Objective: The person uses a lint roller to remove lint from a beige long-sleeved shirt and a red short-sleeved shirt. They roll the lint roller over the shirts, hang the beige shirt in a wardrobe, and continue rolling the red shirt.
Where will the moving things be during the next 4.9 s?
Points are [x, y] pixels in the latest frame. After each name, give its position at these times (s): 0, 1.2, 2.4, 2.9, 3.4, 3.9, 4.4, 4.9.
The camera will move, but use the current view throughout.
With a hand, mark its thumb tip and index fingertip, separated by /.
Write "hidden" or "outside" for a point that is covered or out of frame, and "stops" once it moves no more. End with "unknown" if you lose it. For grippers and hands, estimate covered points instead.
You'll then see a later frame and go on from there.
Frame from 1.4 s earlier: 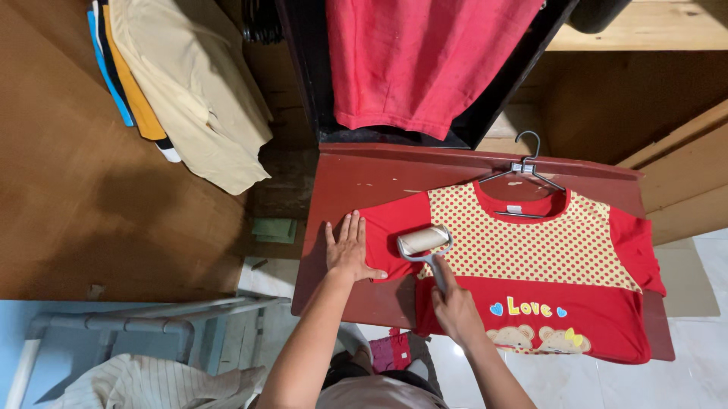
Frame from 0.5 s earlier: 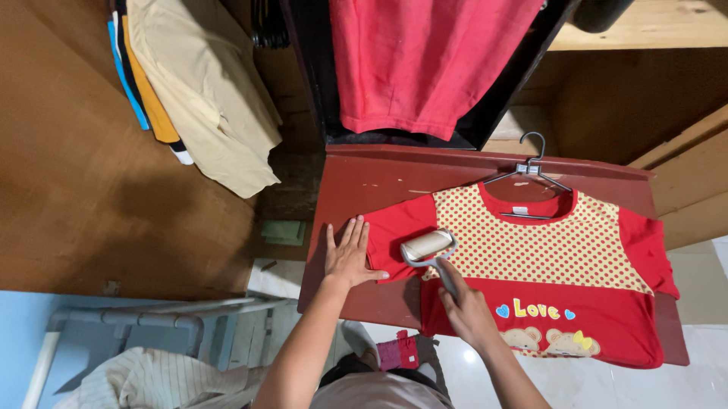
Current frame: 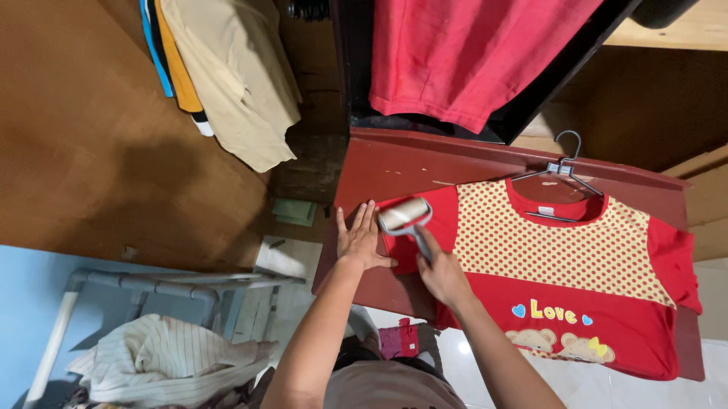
lint roller with grey handle: [407, 222] [432, 207] [441, 231] [443, 222] [478, 238] [498, 300] [507, 324] [469, 298]
left hand: [393, 269]/[373, 208] [401, 271]/[381, 207] [402, 271]/[381, 205] [406, 267]/[383, 210] [444, 250]/[440, 222] [441, 282]/[424, 278] [433, 295]/[422, 293] [434, 299]/[426, 298]
right hand: [420, 257]/[422, 224] [438, 240]/[444, 209] [444, 270]/[452, 238] [451, 259]/[457, 229] [481, 280]/[491, 250] [504, 346]/[511, 309] [512, 370]/[521, 333] [470, 337]/[481, 303]

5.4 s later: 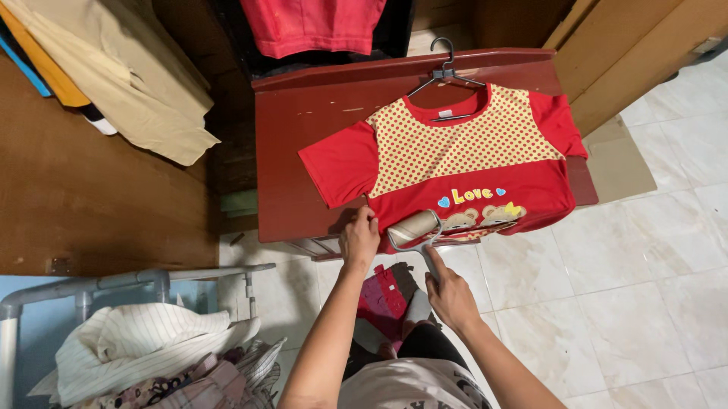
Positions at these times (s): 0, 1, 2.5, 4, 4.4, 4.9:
lint roller with grey handle: [417, 235] [415, 172] [412, 215] [419, 224] [420, 204] [391, 144]
left hand: [376, 219]/[370, 216] [381, 239]/[373, 187] [380, 237]/[377, 242] [372, 231]/[365, 201] [376, 202]/[367, 179] [344, 181]/[340, 171]
right hand: [427, 276]/[429, 243] [423, 206]/[427, 175] [445, 235]/[427, 210] [437, 254]/[431, 225] [434, 237]/[430, 205] [401, 174]/[400, 146]

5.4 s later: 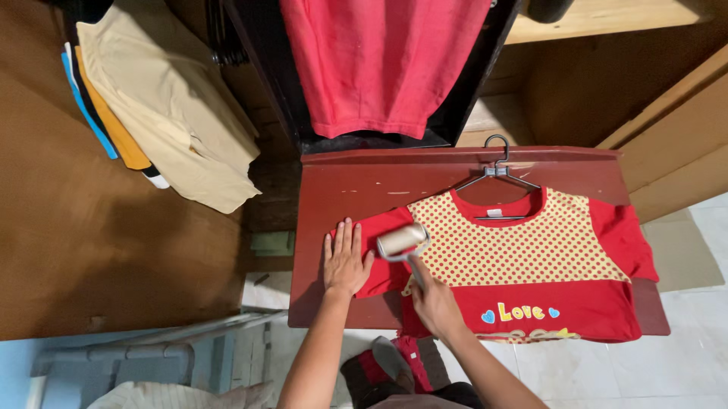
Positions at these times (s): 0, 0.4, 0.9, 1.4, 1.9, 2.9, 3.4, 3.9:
lint roller with grey handle: [404, 247] [400, 230] [397, 217] [382, 259] [380, 251] [417, 234] [462, 296] [477, 301]
left hand: [372, 253]/[356, 223] [371, 252]/[349, 224] [368, 272]/[345, 230] [358, 291]/[333, 231] [362, 294]/[335, 233] [392, 254]/[379, 225] [390, 254]/[379, 227] [422, 302]/[414, 275]
right hand: [414, 284]/[415, 254] [408, 265]/[409, 236] [405, 249]/[405, 221] [398, 294]/[394, 265] [398, 285]/[394, 255] [430, 274]/[429, 243] [486, 338]/[478, 306] [504, 323]/[487, 297]

